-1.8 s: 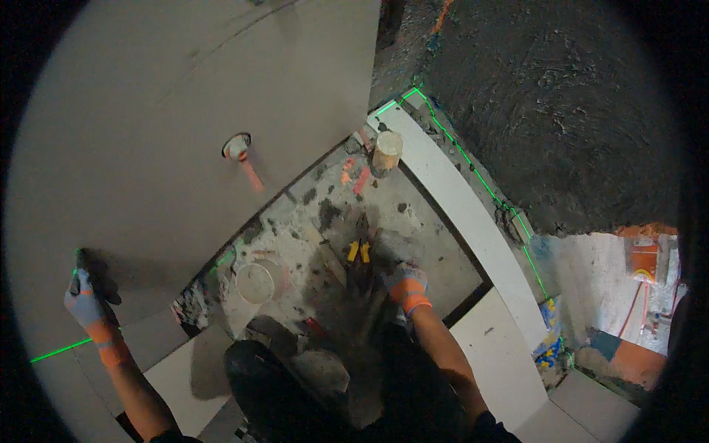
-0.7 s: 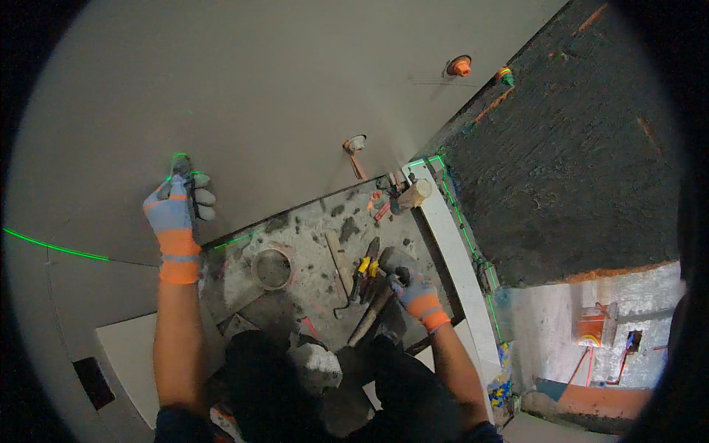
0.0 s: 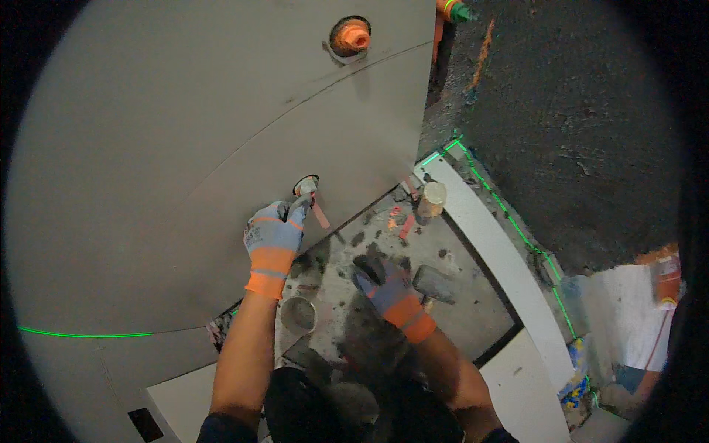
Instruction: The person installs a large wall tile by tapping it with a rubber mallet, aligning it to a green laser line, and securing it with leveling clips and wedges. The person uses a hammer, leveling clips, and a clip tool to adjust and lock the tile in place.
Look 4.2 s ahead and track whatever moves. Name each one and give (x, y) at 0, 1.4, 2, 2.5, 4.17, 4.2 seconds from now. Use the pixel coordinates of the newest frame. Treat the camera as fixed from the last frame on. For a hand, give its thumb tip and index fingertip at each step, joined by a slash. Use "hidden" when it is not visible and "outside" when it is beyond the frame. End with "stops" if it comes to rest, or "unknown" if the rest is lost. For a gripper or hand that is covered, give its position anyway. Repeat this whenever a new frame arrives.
left hand: (304, 204)/(293, 222) (289, 208)/(283, 226) (290, 207)/(283, 219) (312, 202)/(291, 212) (320, 203)/(302, 204) (321, 203)/(302, 204)
right hand: (356, 278)/(369, 258) (302, 213)/(323, 197) (320, 207)/(336, 188) (440, 39)/(480, 21) (446, 22)/(476, 32) (446, 22)/(476, 33)

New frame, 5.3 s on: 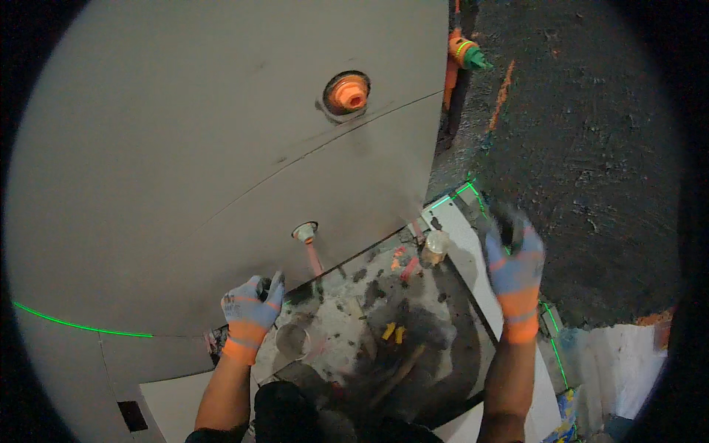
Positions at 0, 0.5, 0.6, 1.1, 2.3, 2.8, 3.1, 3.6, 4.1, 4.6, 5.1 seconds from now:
rubber mallet with wooden handle: (421, 349) (421, 349) (421, 349) (421, 349) (421, 349) (421, 349) (421, 349) (421, 349) (421, 349) (425, 333) (454, 332)
left hand: (280, 278)/(264, 292) (291, 242)/(280, 264) (291, 240)/(283, 263) (286, 239)/(286, 258) (296, 237)/(297, 238) (298, 236)/(300, 238) (290, 247)/(294, 239) (283, 358)/(282, 348) (314, 382)/(306, 364) (320, 380)/(319, 361) (359, 374)/(357, 360)
right hand: (483, 232)/(501, 212) (401, 347)/(406, 325) (396, 346)/(406, 324) (391, 349)/(404, 330) (346, 263)/(356, 249) (378, 307)/(391, 295) (421, 323)/(424, 315) (414, 327)/(429, 322) (411, 345)/(430, 345) (423, 332)/(444, 336) (457, 327)/(468, 323)

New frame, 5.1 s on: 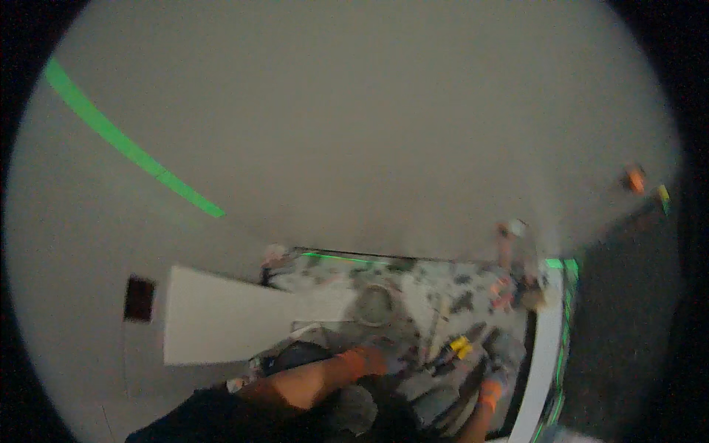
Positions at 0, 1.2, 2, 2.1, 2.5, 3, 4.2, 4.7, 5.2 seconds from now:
rubber mallet with wooden handle: (491, 369) (428, 368) stops
left hand: (402, 365)/(402, 351) (463, 217)/(442, 219) (459, 228)/(442, 223) (459, 244)/(447, 236) (497, 286)/(530, 274) (179, 47)/(126, 38) (251, 151)/(207, 159) (200, 189)/(163, 185) (264, 242)/(242, 191)
right hand: (485, 366)/(492, 367) (442, 378)/(459, 367) (479, 390)/(493, 374) (503, 384)/(537, 361) (491, 349)/(538, 305) (461, 352)/(480, 322) (449, 312)/(452, 296) (444, 302)/(444, 290) (446, 318)/(444, 302)

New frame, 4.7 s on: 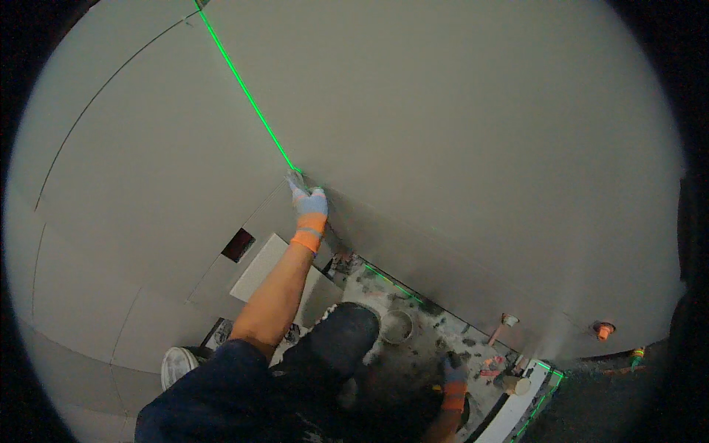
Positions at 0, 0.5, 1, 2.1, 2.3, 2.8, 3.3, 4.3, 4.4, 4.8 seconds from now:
handful of translucent tile clips: hidden hidden hidden (244, 363) (244, 363) (244, 363) (245, 368) (267, 360) (279, 357) (320, 353)
left hand: (315, 191)/(286, 172) (349, 256)/(351, 219) (393, 284)/(417, 288) (253, 370)/(257, 371) (252, 384)/(255, 385) (247, 384)/(245, 387) (258, 379)/(246, 370) (276, 375)/(272, 363) (289, 370)/(286, 354) (324, 362)/(325, 351)
right hand: (444, 359)/(450, 351) (437, 369)/(442, 357) (382, 345)/(414, 316) (350, 334)/(355, 326) (343, 326)/(353, 322) (342, 319)/(346, 317) (343, 320)/(347, 321) (338, 332)/(346, 331) (337, 335)/(347, 334) (344, 325)/(360, 321)

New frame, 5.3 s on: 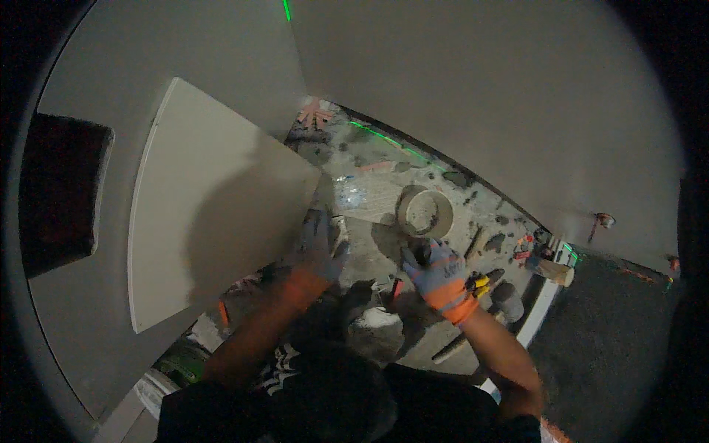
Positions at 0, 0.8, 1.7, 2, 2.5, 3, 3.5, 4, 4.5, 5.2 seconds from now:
small translucent leveling clip: hidden hidden hidden hidden hidden hidden (398, 176) (418, 178) (426, 184) (425, 186)
left hand: (343, 242)/(324, 210) (234, 323)/(220, 312) (229, 320)/(223, 313) (329, 214)/(333, 207) (348, 187)/(355, 174) (353, 181)/(357, 166) (384, 177)/(397, 166) (407, 182)/(421, 156) (407, 187)/(427, 166) (412, 185)/(423, 172)
right hand: (404, 268)/(426, 243) (389, 295)/(394, 275) (360, 273)/(360, 255) (436, 255)/(445, 240) (465, 271)/(467, 270) (439, 266)/(446, 250) (409, 201)/(426, 168) (429, 197)/(435, 173) (434, 200)/(435, 187) (436, 200)/(433, 190)

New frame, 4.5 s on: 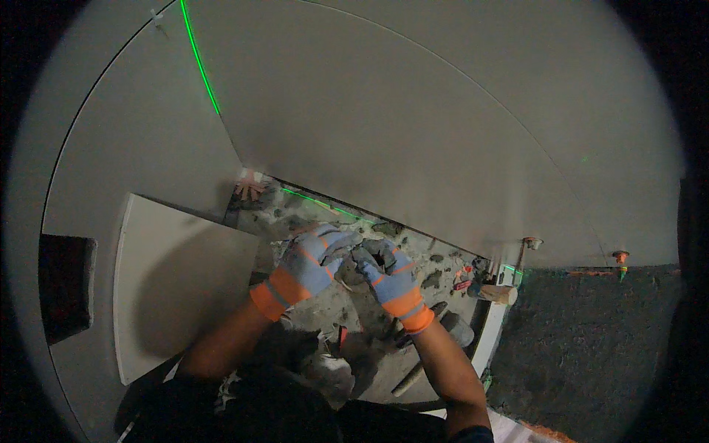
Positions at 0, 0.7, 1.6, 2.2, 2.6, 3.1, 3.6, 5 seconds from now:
small translucent leveling clip: (353, 249) (351, 253) (356, 257) hidden hidden hidden (410, 262) (431, 259)
left hand: (336, 255)/(352, 235) (339, 254)/(348, 241) (325, 272)/(346, 246) (318, 272)/(322, 255) (309, 249)/(309, 246) (330, 247)/(326, 236) (406, 264)/(406, 255) (421, 272)/(432, 262)
right hand: (363, 261)/(364, 249) (363, 264)/(359, 254) (355, 276)/(354, 257) (341, 272)/(334, 255) (334, 262)/(335, 252) (343, 258)/(348, 246) (409, 275)/(412, 258) (423, 281)/(428, 264)

